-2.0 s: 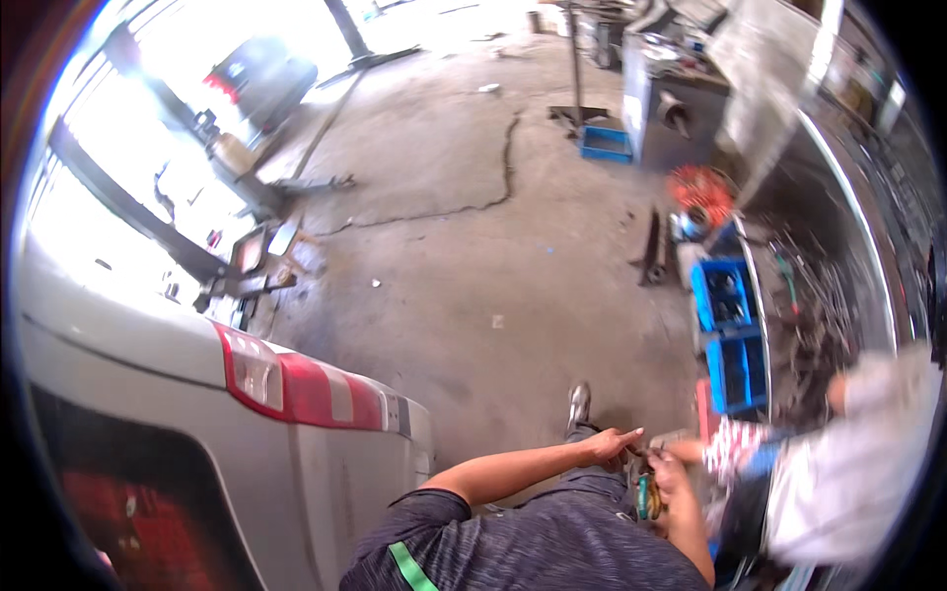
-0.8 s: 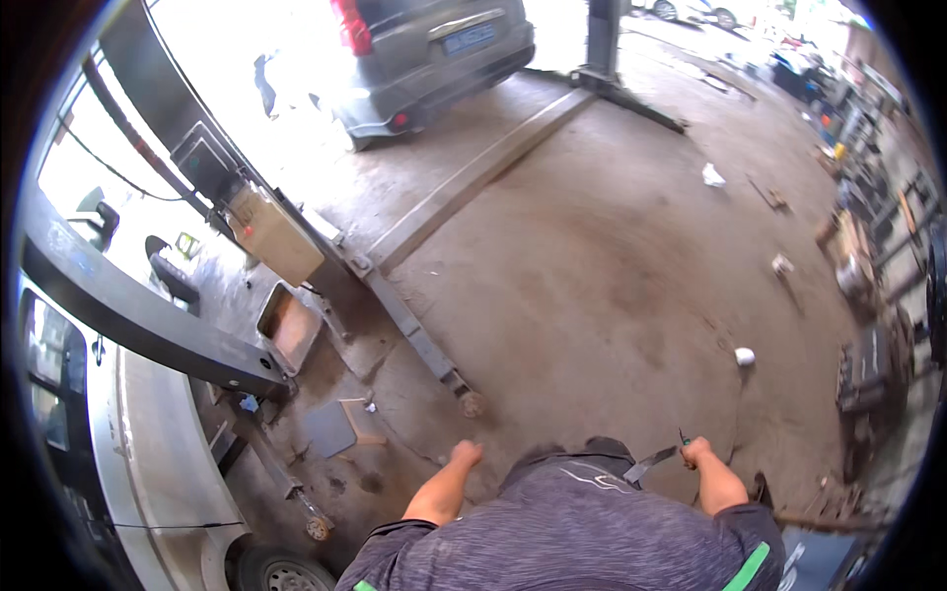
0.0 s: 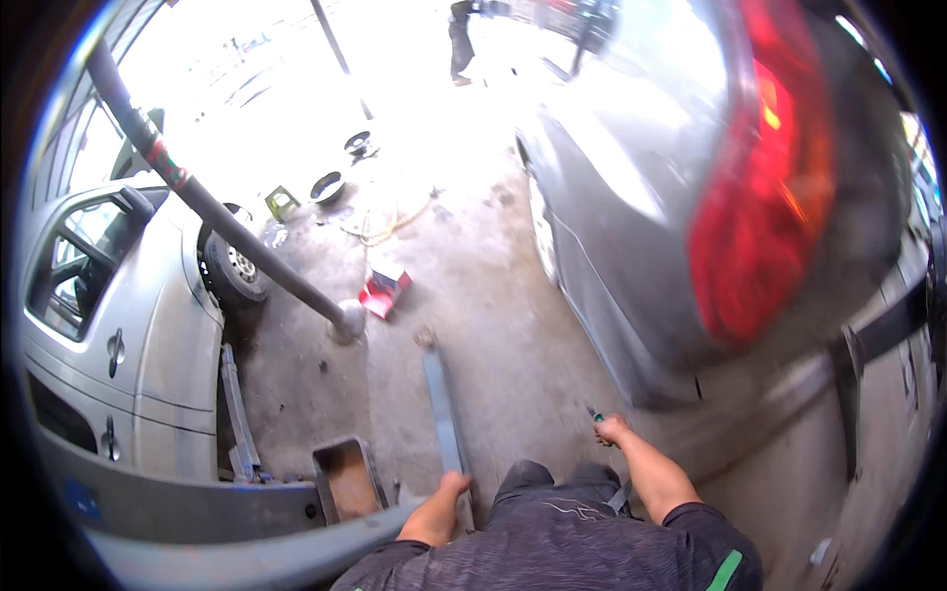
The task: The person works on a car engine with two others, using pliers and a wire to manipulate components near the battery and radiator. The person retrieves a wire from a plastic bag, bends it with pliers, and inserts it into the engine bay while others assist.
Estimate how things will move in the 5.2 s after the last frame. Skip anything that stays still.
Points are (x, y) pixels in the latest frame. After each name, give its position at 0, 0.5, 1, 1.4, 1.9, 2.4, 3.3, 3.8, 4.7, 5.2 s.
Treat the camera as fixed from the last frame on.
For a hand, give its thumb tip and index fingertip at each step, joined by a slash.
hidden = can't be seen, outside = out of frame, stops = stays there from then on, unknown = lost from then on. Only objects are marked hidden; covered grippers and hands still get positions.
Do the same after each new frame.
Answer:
green and yellow needle-nose pliers: (596, 418) (502, 201) (455, 104) (442, 89) (430, 49) (452, 29) (475, 14) (485, 10) (495, 10) (495, 9)
left hand: (465, 474)/(458, 482) (426, 216)/(425, 226) (390, 127)/(387, 133) (408, 81)/(406, 85) (392, 62)/(391, 65) (442, 29)/(442, 30) (483, 17)/(484, 18) (488, 15)/(489, 16) (498, 15)/(498, 16) (498, 16)/(498, 16)
right hand: (593, 425)/(595, 432) (499, 205)/(505, 209) (456, 101)/(457, 104) (440, 88)/(442, 91) (428, 49)/(429, 51) (449, 29)/(450, 31) (472, 13)/(474, 14) (482, 10)/(485, 11) (491, 9)/(495, 10) (491, 9)/(494, 10)

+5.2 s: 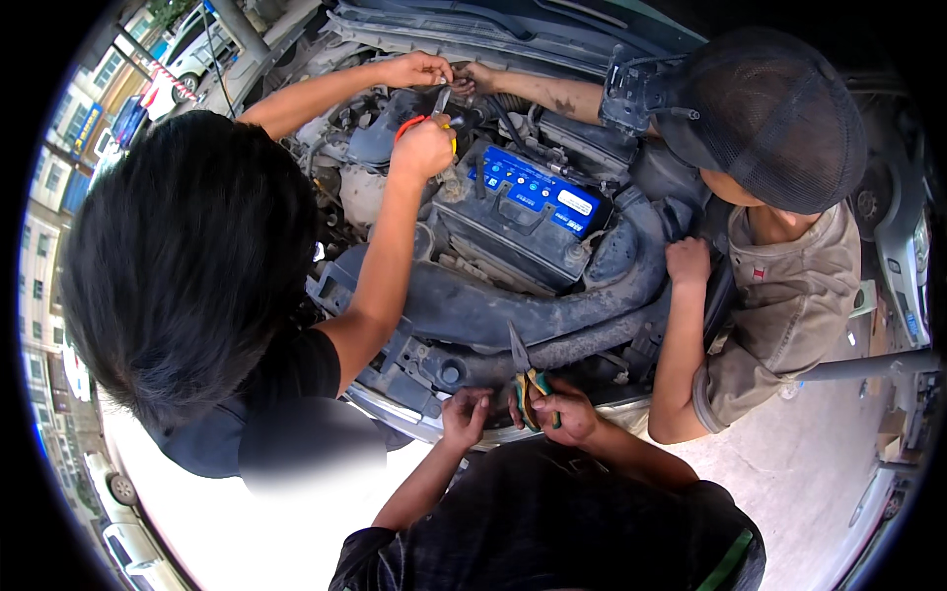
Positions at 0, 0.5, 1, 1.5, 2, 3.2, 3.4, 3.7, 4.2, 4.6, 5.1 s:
green and yellow needle-nose pliers: (527, 377) (527, 377) (527, 375) (527, 374) (529, 373) (534, 319) (533, 327) (534, 333) (538, 335) (538, 340) (523, 351)
right hand: (542, 405)/(520, 388) (540, 405)/(517, 387) (539, 401)/(515, 391) (540, 400)/(516, 389) (540, 400)/(518, 382) (542, 345)/(524, 330) (539, 355)/(524, 337) (541, 360)/(524, 344) (543, 361)/(527, 343) (540, 367)/(524, 347) (528, 380)/(508, 365)

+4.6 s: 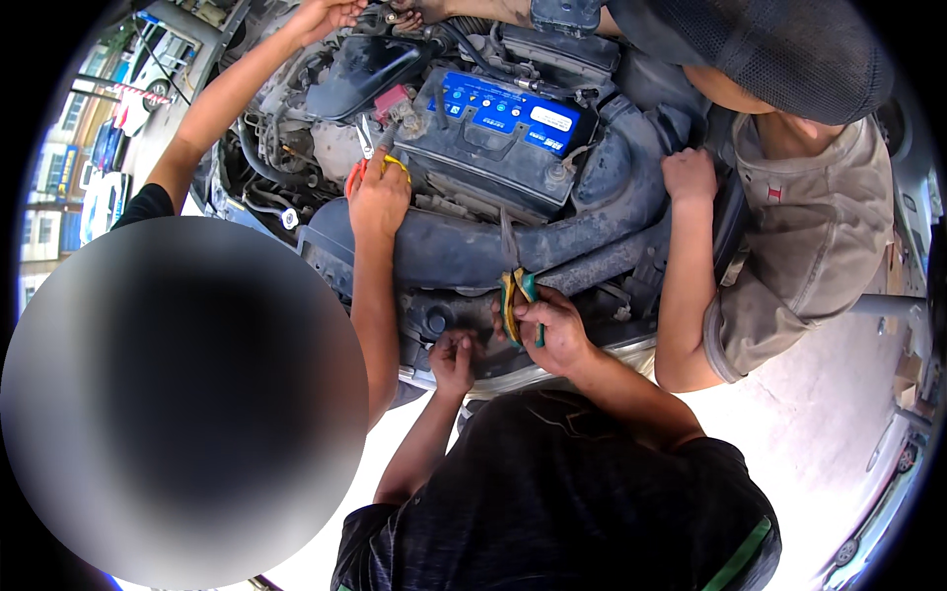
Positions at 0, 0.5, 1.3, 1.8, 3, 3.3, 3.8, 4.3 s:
green and yellow needle-nose pliers: (516, 279) (501, 293) (503, 301) (507, 294) (507, 288) (508, 281) (513, 268) (514, 257)
right hand: (523, 310)/(502, 289) (509, 326)/(487, 311) (514, 336)/(493, 324) (518, 322)/(497, 308) (518, 315)/(496, 301) (519, 303)/(499, 288) (522, 289)/(504, 275) (525, 278)/(503, 264)

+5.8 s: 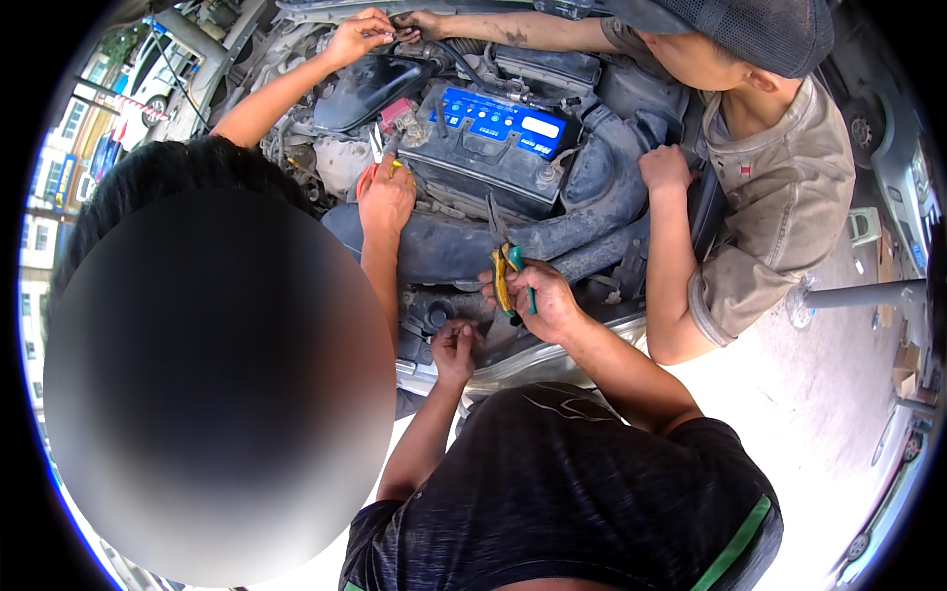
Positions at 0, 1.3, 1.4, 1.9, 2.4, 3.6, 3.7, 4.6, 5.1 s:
right hand: (516, 276)/(494, 261) (513, 283)/(492, 269) (513, 284)/(492, 269) (511, 286)/(491, 271) (514, 285)/(495, 267) (525, 289)/(502, 277) (525, 292)/(503, 278) (517, 300)/(494, 291) (517, 299)/(494, 290)

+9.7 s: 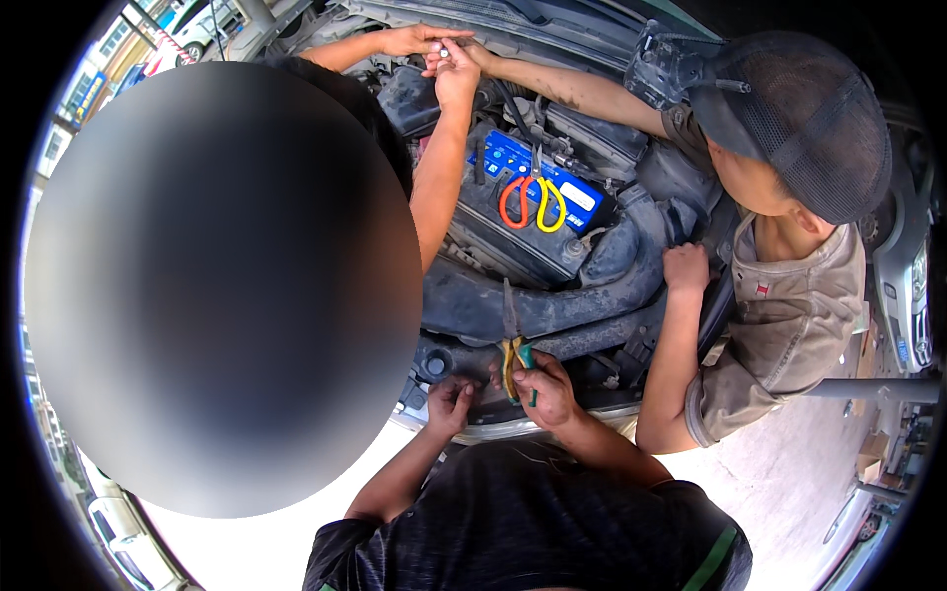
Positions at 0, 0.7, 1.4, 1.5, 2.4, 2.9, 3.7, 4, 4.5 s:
green and yellow needle-nose pliers: (513, 346) (518, 339) (510, 328) (512, 329) (505, 285) (504, 179) (458, 114) (446, 96) (445, 92)
left hand: (469, 385)/(474, 386) (469, 386)/(473, 387) (466, 372)/(470, 375) (464, 368)/(469, 371) (426, 84)/(427, 59) (448, 69)/(462, 57) (445, 64)/(458, 55) stops
right hand: (520, 373)/(499, 360) (522, 365)/(503, 344) (515, 349)/(502, 333) (515, 351)/(501, 334) (492, 303)/(500, 305) (489, 201)/(507, 194) (442, 144)/(466, 126) (440, 128)/(458, 99) (436, 124)/(454, 100)

